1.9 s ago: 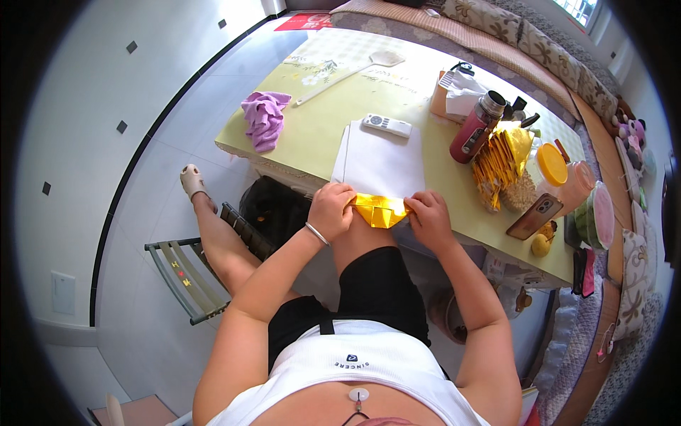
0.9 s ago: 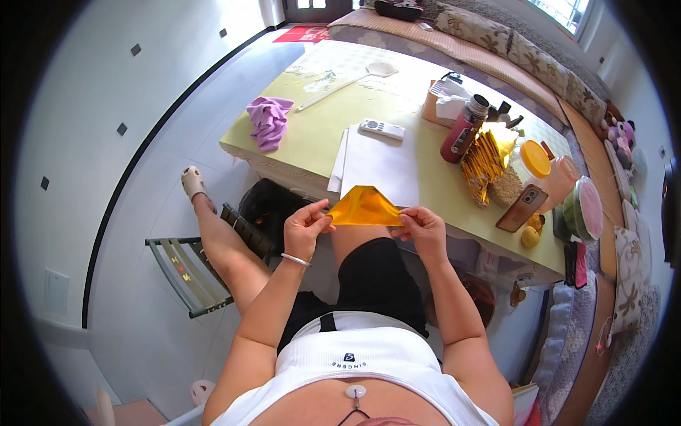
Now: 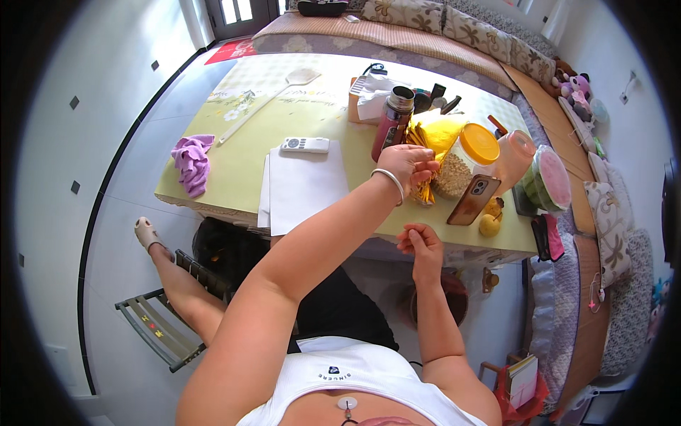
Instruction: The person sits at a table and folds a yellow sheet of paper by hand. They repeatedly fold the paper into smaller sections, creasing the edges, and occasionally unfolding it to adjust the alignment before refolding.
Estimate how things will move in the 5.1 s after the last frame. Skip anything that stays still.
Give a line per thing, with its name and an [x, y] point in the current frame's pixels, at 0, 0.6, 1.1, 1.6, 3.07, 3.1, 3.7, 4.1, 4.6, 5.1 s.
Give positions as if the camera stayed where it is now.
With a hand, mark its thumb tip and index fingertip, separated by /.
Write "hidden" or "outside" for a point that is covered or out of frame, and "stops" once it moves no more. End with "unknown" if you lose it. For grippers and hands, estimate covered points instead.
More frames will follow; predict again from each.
left hand: [426, 149]/[425, 150] [301, 230]/[296, 223] [301, 211]/[296, 213] [278, 191]/[270, 182] [314, 222]/[308, 188] [311, 223]/[304, 188] [282, 191]/[275, 176] [275, 185]/[273, 176] [278, 187]/[278, 187] [280, 191]/[279, 193]
right hand: [413, 230]/[406, 227] [347, 226]/[347, 214] [345, 208]/[344, 195] [343, 175]/[348, 179] [318, 216]/[324, 183] [320, 216]/[327, 183] [332, 184]/[335, 171] [332, 185]/[340, 163] [343, 173]/[341, 172] [346, 175]/[347, 179]

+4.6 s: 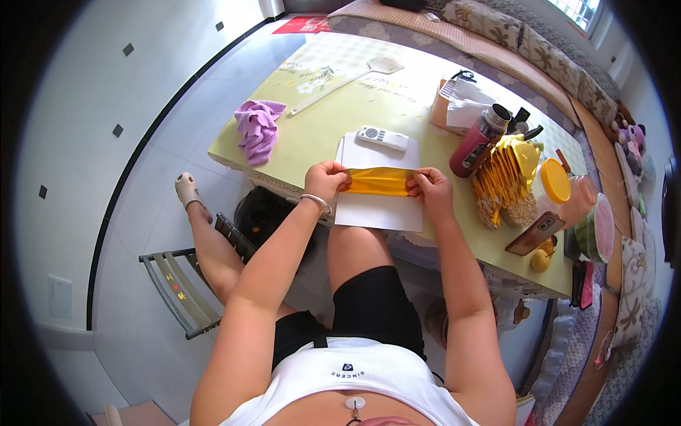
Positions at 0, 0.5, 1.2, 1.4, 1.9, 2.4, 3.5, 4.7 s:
gold foil sheet with white back: [379, 182] [380, 186] [382, 189] [383, 191] [375, 192] [379, 192] [370, 168] [375, 203]
left hand: [346, 174]/[346, 173] [347, 178]/[346, 180] [348, 187]/[337, 188] [347, 188]/[337, 189] [352, 187]/[349, 178] [361, 220]/[351, 185] [359, 166]/[375, 167] [355, 219]/[354, 214]
right hand: [416, 174]/[414, 172] [418, 176]/[418, 181] [416, 190]/[419, 193] [416, 191]/[420, 193] [380, 213]/[384, 187] [402, 211]/[408, 187] [415, 186]/[439, 149] [396, 223]/[399, 219]

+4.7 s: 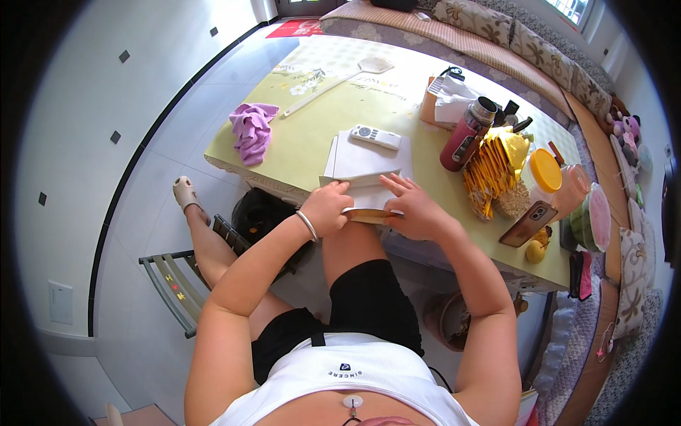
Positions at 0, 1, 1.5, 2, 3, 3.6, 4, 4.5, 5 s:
left hand: [349, 215]/[348, 210] [375, 231]/[362, 191] stops
right hand: [389, 218]/[392, 214] [391, 191]/[397, 191] [391, 190]/[398, 190] [389, 191]/[396, 171] [393, 207]/[386, 188] [391, 221]/[389, 199] [389, 214]/[390, 200] [389, 213]/[390, 199] [381, 206]/[377, 193]

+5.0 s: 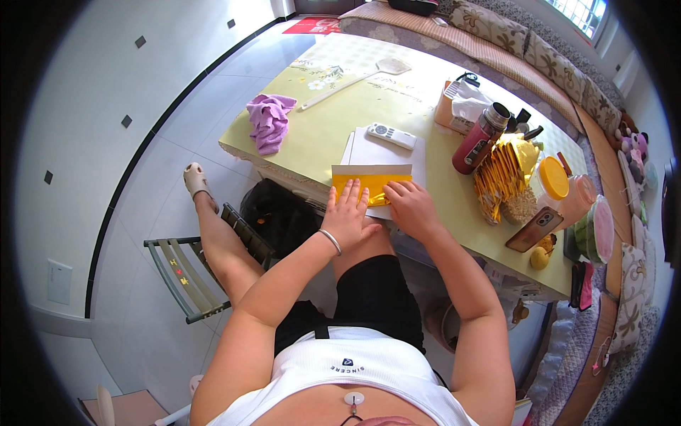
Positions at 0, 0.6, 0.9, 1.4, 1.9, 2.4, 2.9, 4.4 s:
gold foil sheet with white back: [373, 185] [372, 183] [372, 183] [375, 184] [386, 178] stops
left hand: [378, 226]/[363, 188] [378, 227]/[365, 188] [379, 226]/[365, 188] [379, 226]/[365, 186] [376, 217]/[375, 179] [376, 209]/[374, 178] [390, 201]/[387, 194] [387, 196]/[379, 196]
right hand: [391, 203]/[388, 190] [380, 207]/[374, 192] [378, 208]/[376, 186] [383, 213]/[388, 183] [382, 219]/[386, 190] [419, 207]/[415, 196] [408, 207]/[407, 201] [411, 188]/[419, 193]

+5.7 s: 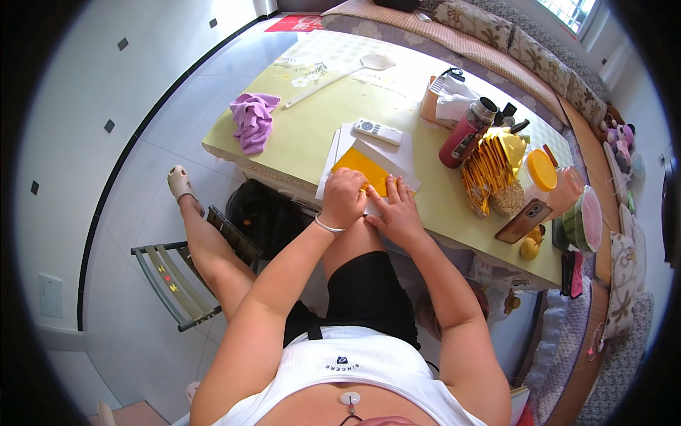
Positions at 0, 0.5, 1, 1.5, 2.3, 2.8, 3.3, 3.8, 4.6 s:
gold foil sheet with white back: [370, 169] [370, 175] [365, 184] [361, 188] [364, 183] stops
left hand: [364, 191]/[366, 181] [360, 193]/[351, 173] [350, 209]/[349, 187] [334, 207]/[340, 199] [337, 194]/[333, 189] [339, 186]/[329, 186] [340, 184]/[330, 184] [339, 187]/[330, 187] [336, 179]/[328, 179]
right hand: [367, 216]/[371, 187] [376, 213]/[371, 195] [370, 210]/[373, 203] [373, 213]/[372, 203] [362, 203]/[369, 201] stops

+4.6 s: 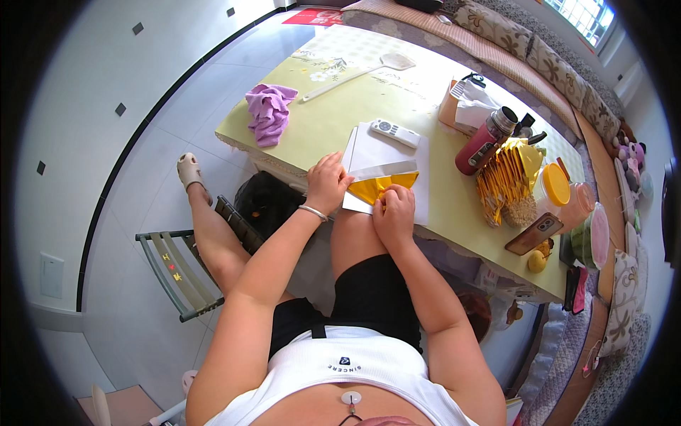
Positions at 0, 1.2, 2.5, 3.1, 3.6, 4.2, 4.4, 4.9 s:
gold foil sheet with white back: [380, 182] [385, 191] [385, 195] [381, 198] [384, 220] [379, 204] [377, 208] [369, 216]
left hand: [352, 177]/[344, 177] [381, 205]/[378, 187] [369, 179]/[369, 179] [361, 207]/[365, 182] [355, 217]/[358, 203] [336, 212]/[334, 210] [331, 215]/[332, 214] [322, 225]/[320, 217]
right hand: [378, 201]/[384, 198] [395, 200]/[394, 177] [405, 186]/[403, 184] [395, 208]/[398, 182] [414, 224]/[418, 206] [419, 219]/[424, 217] [418, 225]/[422, 221] [420, 230]/[418, 223]

